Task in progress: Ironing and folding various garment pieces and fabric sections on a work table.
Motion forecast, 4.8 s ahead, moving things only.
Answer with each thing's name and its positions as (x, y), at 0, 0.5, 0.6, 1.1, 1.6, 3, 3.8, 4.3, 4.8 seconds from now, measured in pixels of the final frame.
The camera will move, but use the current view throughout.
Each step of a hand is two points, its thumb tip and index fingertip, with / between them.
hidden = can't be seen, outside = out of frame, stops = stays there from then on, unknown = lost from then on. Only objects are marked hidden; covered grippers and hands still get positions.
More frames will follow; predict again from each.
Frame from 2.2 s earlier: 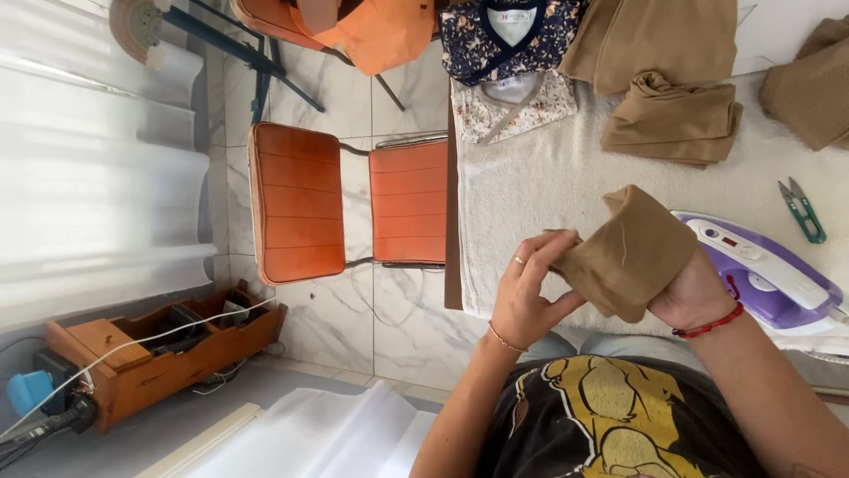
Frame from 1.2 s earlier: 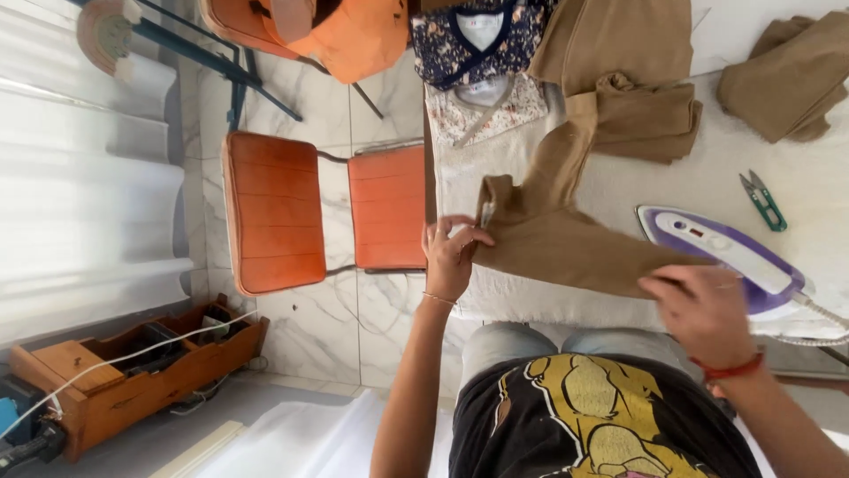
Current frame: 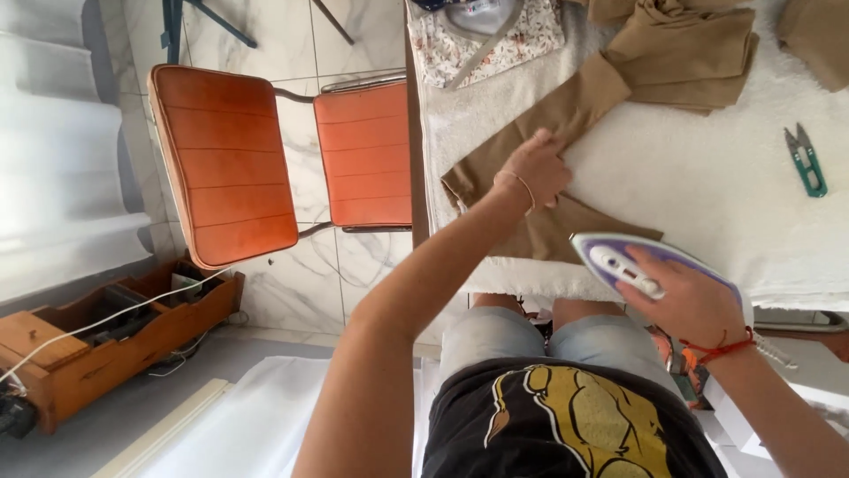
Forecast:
purple and white iron: (650, 275) (580, 222) (579, 229) (527, 251) (563, 243) (739, 203) (792, 211) stops
small brown baby pants: (537, 179) (532, 153) (520, 165) (524, 176) (525, 175) (523, 202) (528, 196) (542, 193) (587, 337)
left hand: (554, 210)/(548, 186) (483, 194)/(463, 187) (486, 233)/(449, 222) (466, 237)/(456, 236) (465, 237)/(454, 235) (476, 250)/(470, 252) (464, 190)/(438, 175) (474, 190)/(465, 188) (508, 307)/(534, 298)
right hand: (623, 284)/(623, 248) (542, 236)/(553, 201) (559, 244)/(565, 207) (510, 273)/(505, 243) (527, 252)/(532, 218) (746, 259)/(740, 254) (597, 200)/(611, 196) (720, 342)/(718, 356) (634, 326)/(630, 322)

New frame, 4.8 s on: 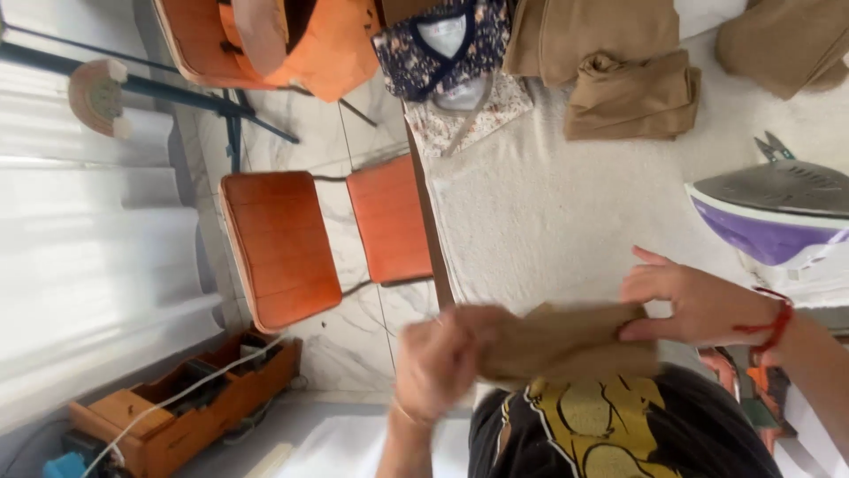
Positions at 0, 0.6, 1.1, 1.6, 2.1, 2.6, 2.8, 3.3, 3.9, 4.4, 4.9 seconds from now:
purple and white iron: (773, 212) (773, 212) (726, 213) (708, 249) (553, 215) (563, 243) (564, 233) (564, 234) (582, 235) (752, 280) (801, 170)
small brown baby pants: (564, 343) (546, 233) (538, 232) (533, 233) (504, 241) (512, 237) (513, 237) (519, 239) (526, 237) (561, 240) (570, 237)
left hand: (477, 319)/(496, 309) (622, 257)/(607, 246) (613, 245)/(605, 252) (615, 247)/(611, 250) (458, 231)/(451, 220) (486, 228)/(474, 217) (491, 228)/(472, 219) (492, 227)/(474, 219) (493, 228)/(475, 220) (498, 220)/(499, 217) (530, 218)/(523, 219)
right hand: (620, 332)/(619, 329) (728, 278)/(780, 269) (734, 253)/(767, 245) (698, 271)/(736, 259) (543, 232)/(580, 223) (557, 262)/(591, 250) (551, 243)/(591, 237) (550, 240)/(591, 233) (567, 244)/(605, 239) (739, 278)/(776, 292) (794, 231)/(801, 223)

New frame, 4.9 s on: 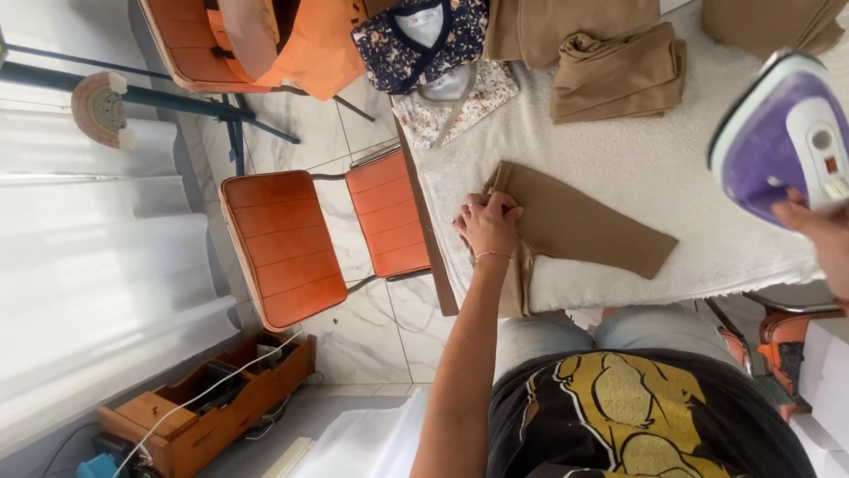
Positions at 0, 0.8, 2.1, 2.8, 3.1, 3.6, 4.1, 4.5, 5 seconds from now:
purple and white iron: (785, 143) (762, 180) (762, 180) (762, 180) (762, 180) (762, 180) (762, 180) (762, 180) (754, 183)
small brown baby pants: (557, 226) (573, 233) (494, 184) (541, 238) (545, 242) (541, 214) (555, 227) (573, 197) (561, 232)
left hand: (517, 209)/(510, 210) (530, 240)/(522, 242) (477, 173)/(461, 169) (550, 317)/(546, 300) (535, 288)/(535, 282) (523, 230)/(493, 194) (571, 234)/(552, 213) (572, 222)/(543, 185) (527, 219)/(504, 213)
right hand: (781, 207)/(789, 197) (714, 278)/(738, 267) (516, 150)/(528, 131) (565, 326)/(549, 304) (577, 281)/(559, 269) (569, 225)/(584, 182) (560, 231)/(567, 242) (664, 258)/(653, 273) (748, 225)/(792, 226)

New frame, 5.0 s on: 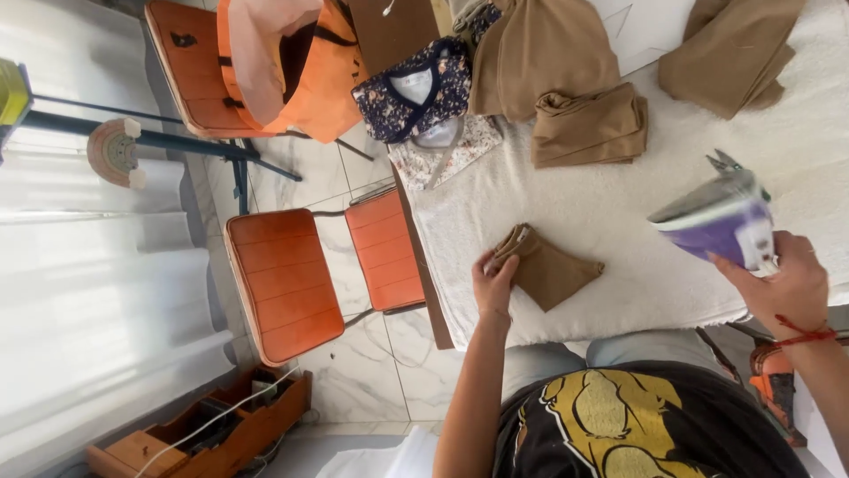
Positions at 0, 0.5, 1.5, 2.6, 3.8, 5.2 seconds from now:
purple and white iron: (719, 223) (569, 274) (731, 278) outside outside outside
small brown baby pants: (547, 268) (527, 259) (590, 221) (734, 46) outside (735, 45)
brown baby pants: (589, 126) (589, 126) (589, 126) (589, 126) (589, 126) (540, 159)
left hand: (514, 257)/(493, 251) (507, 241)/(499, 235) (593, 233)/(584, 217) (721, 100)/(755, 56) outside (465, 179)/(474, 180)
right hand: (716, 262)/(756, 263) (540, 290)/(583, 292) (717, 281)/(744, 289) (846, 222)/outside (775, 41)/(772, 48) (590, 176)/(599, 122)

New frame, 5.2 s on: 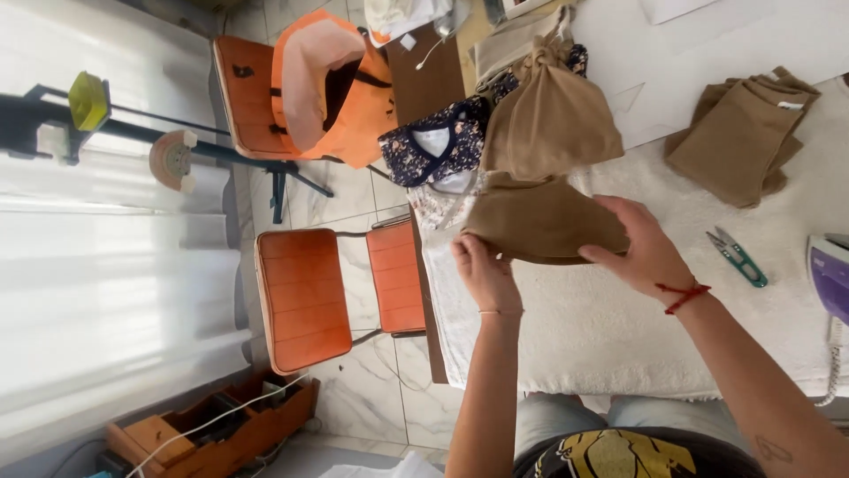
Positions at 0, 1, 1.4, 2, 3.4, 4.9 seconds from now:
purple and white iron: (830, 276) (830, 276) (830, 276) (830, 276) (791, 295) (533, 343)
long brown baby pants: (544, 223) (539, 242) (578, 247) (626, 209) (528, 301) (501, 301)
brown baby pants: (544, 219) (527, 242) (585, 256) (624, 240) (632, 205) (632, 205)
left hand: (467, 235)/(475, 236) (538, 227)/(537, 230) (598, 255)/(590, 211) (602, 188)/(593, 158) (480, 327)/(467, 333) (462, 336)/(462, 336)
right hand: (578, 250)/(594, 199) (565, 261)/(576, 237) (597, 245)/(594, 246) (678, 187)/(669, 179) (763, 360)/(791, 352) (533, 364)/(562, 349)

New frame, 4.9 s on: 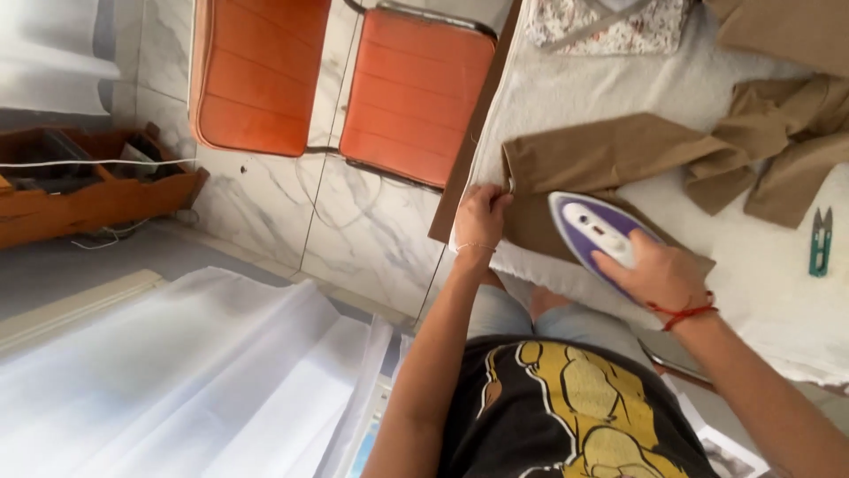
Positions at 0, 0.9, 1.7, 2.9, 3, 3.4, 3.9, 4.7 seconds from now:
purple and white iron: (604, 242) (837, 324) (837, 324) (684, 246) (646, 211) (692, 258) (669, 248) (698, 263)
long brown baby pants: (584, 179) (709, 266) (601, 216) (586, 178) (567, 177) (582, 184) stops
left hand: (507, 199)/(504, 199) (682, 296)/(706, 301) (554, 153)/(537, 141) (564, 232)/(582, 227) (552, 233)/(566, 228) (538, 231)/(547, 231) stops
right hand: (598, 264)/(632, 260) (721, 298)/(727, 249) (696, 284)/(712, 278) (665, 259)/(681, 221) (634, 217)/(650, 179) (680, 280)/(689, 237) (658, 273)/(661, 231) (689, 276)/(710, 244)

